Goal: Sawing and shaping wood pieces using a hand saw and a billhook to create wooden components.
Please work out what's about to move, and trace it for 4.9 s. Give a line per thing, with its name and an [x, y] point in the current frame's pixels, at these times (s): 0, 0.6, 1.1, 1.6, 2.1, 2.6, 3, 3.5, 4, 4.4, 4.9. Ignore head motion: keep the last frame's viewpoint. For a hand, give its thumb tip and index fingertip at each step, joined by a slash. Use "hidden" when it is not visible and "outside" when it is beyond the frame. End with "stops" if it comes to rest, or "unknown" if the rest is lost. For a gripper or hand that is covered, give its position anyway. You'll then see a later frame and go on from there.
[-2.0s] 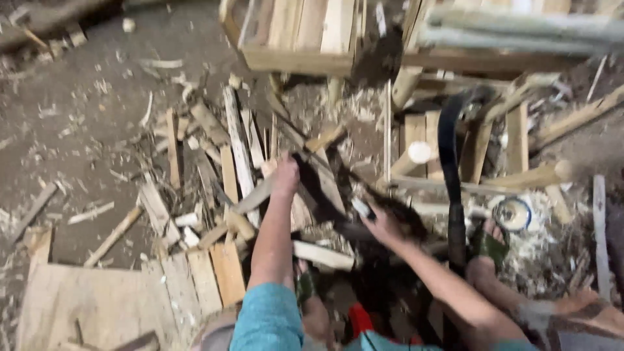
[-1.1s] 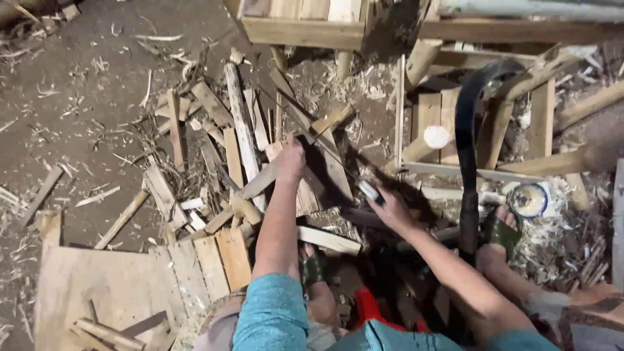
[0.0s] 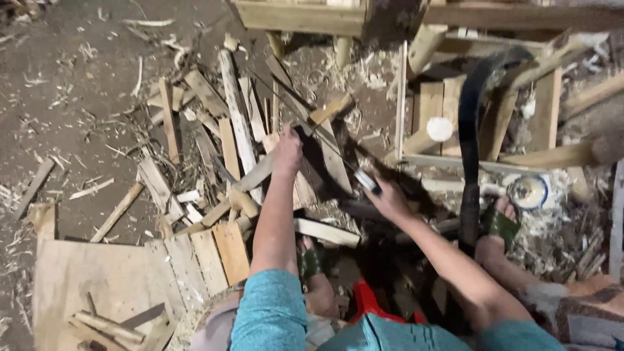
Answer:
hand saw: [325, 142] [314, 130] [333, 154] [312, 130] [315, 153] [332, 139] [332, 158] [338, 152] [332, 151] [330, 151] [312, 128]
thin flat wooden slat: [293, 143] [291, 138] [291, 142] [295, 147] [304, 158] [308, 172] [308, 172] [288, 152] [287, 138] [289, 134] [285, 131]
left hand: [295, 141]/[289, 133] [297, 142]/[288, 132] [298, 145]/[288, 133] [296, 146]/[294, 135] [300, 166]/[290, 147] [266, 200]/[249, 176] [262, 205]/[247, 182] [293, 178]/[281, 166] [287, 145]/[285, 132] [291, 134]/[289, 128] [290, 134]/[289, 128]
right hand: [360, 188]/[367, 175] [352, 180]/[358, 172] [362, 197]/[371, 181] [348, 182]/[355, 166] [362, 204]/[355, 178] [357, 187]/[364, 172] [361, 202]/[366, 188] [366, 209]/[373, 193] [362, 203]/[371, 190] [363, 196]/[374, 185] [351, 186]/[360, 172]

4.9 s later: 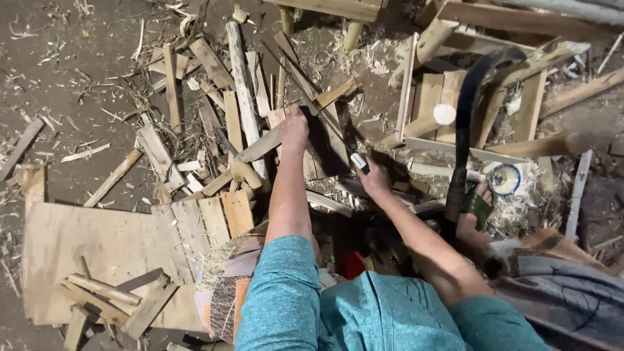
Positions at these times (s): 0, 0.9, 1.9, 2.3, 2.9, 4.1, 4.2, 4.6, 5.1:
hand saw: [323, 119] [339, 150] [328, 118] [333, 130] [324, 113] [333, 131] [337, 133] [334, 128] [323, 110]
thin flat wooden slat: [296, 120] [295, 137] [302, 121] [300, 124] [302, 120] [301, 128] [301, 119] stops
right hand: [356, 175]/[365, 162] [369, 195]/[378, 182] [359, 171]/[364, 158] [362, 175]/[368, 164] [357, 169]/[363, 160] [360, 179]/[367, 168] [365, 182]/[372, 170] [361, 176]/[366, 168] [354, 168]/[358, 159]

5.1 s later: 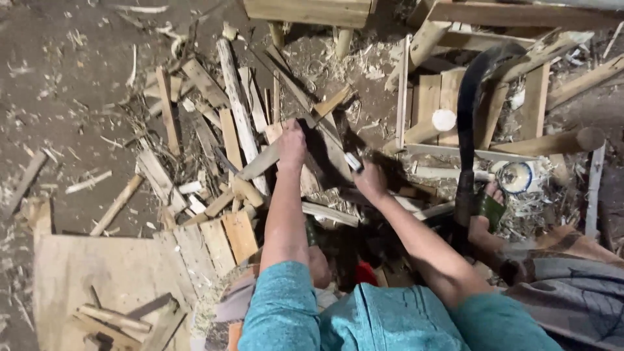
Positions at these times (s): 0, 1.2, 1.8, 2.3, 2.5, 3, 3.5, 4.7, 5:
hand saw: [317, 121] [330, 145] [313, 116] [330, 131] [352, 147] [357, 151] [353, 149] stops
thin flat wooden slat: [295, 132] [293, 137] [294, 129] [294, 136] [290, 141] [296, 146] [288, 140] [294, 136] [295, 138]
left hand: [296, 136]/[294, 130] [296, 134]/[295, 129] [296, 134]/[293, 129] [297, 138]/[295, 132] [295, 136]/[295, 134] [300, 138]/[297, 137] [301, 137]/[296, 135] [311, 137]/[298, 118] [306, 138]/[297, 122]
right hand: [353, 177]/[356, 168] [361, 188]/[366, 177] [353, 175]/[357, 164] [359, 182]/[362, 176] [373, 195]/[377, 194] [378, 196]/[381, 197] [372, 194]/[379, 195] [368, 191]/[372, 189] [369, 190]/[373, 186]

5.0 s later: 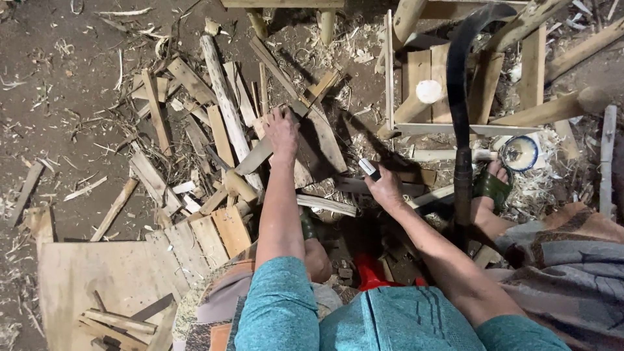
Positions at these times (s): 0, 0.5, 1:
hand saw: [341, 137] [334, 134] [324, 129]
left hand: [298, 126]/[287, 110] [295, 120]/[290, 114] [295, 125]/[295, 121]

